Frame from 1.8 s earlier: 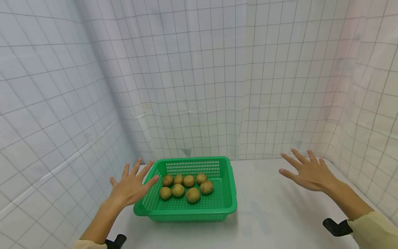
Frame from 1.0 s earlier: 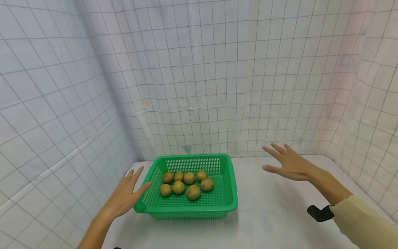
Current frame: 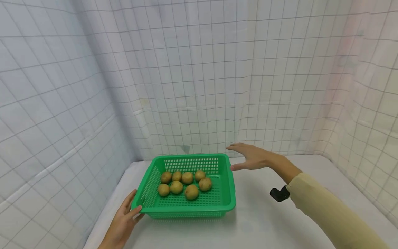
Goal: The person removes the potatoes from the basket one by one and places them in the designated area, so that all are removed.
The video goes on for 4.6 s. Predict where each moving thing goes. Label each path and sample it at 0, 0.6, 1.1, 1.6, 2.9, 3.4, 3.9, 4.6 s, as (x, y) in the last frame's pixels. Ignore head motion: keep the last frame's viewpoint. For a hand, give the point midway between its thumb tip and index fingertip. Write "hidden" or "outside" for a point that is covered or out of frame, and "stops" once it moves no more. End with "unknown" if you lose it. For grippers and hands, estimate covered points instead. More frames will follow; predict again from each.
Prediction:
oval yellow-brown potato: (205, 184) (205, 184) (205, 184) (205, 184) (203, 188) (203, 186) (208, 178) (213, 172)
right hand: (222, 158) (206, 160) (198, 167) (188, 177) (194, 188) (194, 186) (198, 178) (204, 171)

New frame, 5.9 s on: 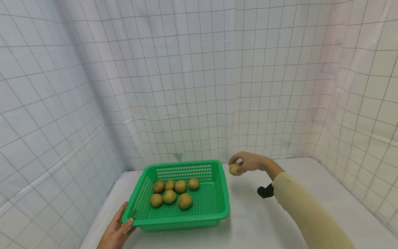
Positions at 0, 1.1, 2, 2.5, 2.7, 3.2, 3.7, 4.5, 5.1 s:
oval yellow-brown potato: (236, 169) (254, 174) (258, 180) stops
right hand: (227, 170) (245, 173) (249, 178) (249, 178) (249, 176) (245, 171) (234, 167) (221, 167) (208, 169)

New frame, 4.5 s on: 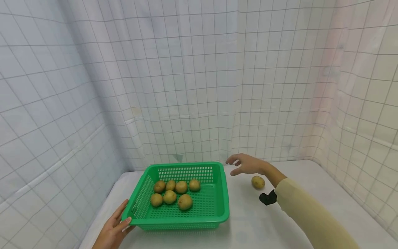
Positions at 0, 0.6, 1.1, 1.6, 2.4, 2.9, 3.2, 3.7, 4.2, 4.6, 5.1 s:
large yellow-brown potato: (185, 202) (185, 202) (185, 202) (185, 202) (185, 202) (184, 203) (184, 203) (185, 197) (187, 191) (194, 184) (200, 181)
right hand: (222, 168) (209, 170) (197, 173) (184, 178) (175, 193) (176, 203) (176, 203) (176, 198) (177, 192) (185, 185) (191, 182)

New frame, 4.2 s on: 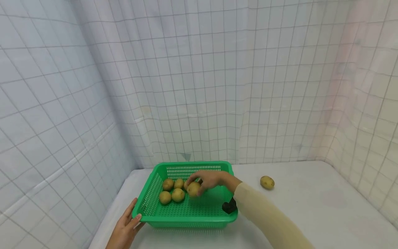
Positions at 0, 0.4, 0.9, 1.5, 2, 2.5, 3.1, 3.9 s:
large yellow-brown potato: (195, 190) (202, 183) (208, 180) (218, 177) (227, 174) (235, 172) (250, 170) (266, 173)
right hand: (185, 191) (193, 184) (199, 181) (210, 178) (219, 174) (226, 172) (241, 170) (256, 171)

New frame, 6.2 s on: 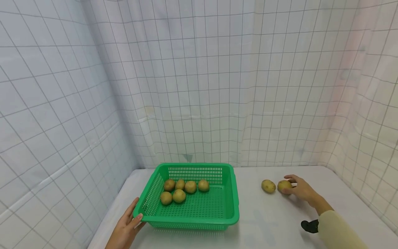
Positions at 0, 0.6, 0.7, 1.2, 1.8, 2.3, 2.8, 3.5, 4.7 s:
right hand: (276, 184) (275, 175) (273, 173) (265, 170) (251, 169) (244, 169) (236, 170) (223, 170) (201, 175)

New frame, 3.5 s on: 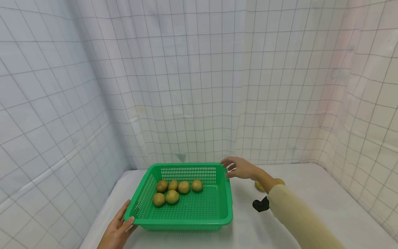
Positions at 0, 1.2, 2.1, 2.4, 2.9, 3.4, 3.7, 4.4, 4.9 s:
small yellow-brown potato: (197, 186) (197, 186) (197, 186) (197, 186) (197, 186) (197, 186) (198, 187) (194, 180) (194, 177)
right hand: (216, 169) (195, 175) (189, 176) (188, 177) (187, 180) (188, 184) (189, 187) (185, 181) (184, 177)

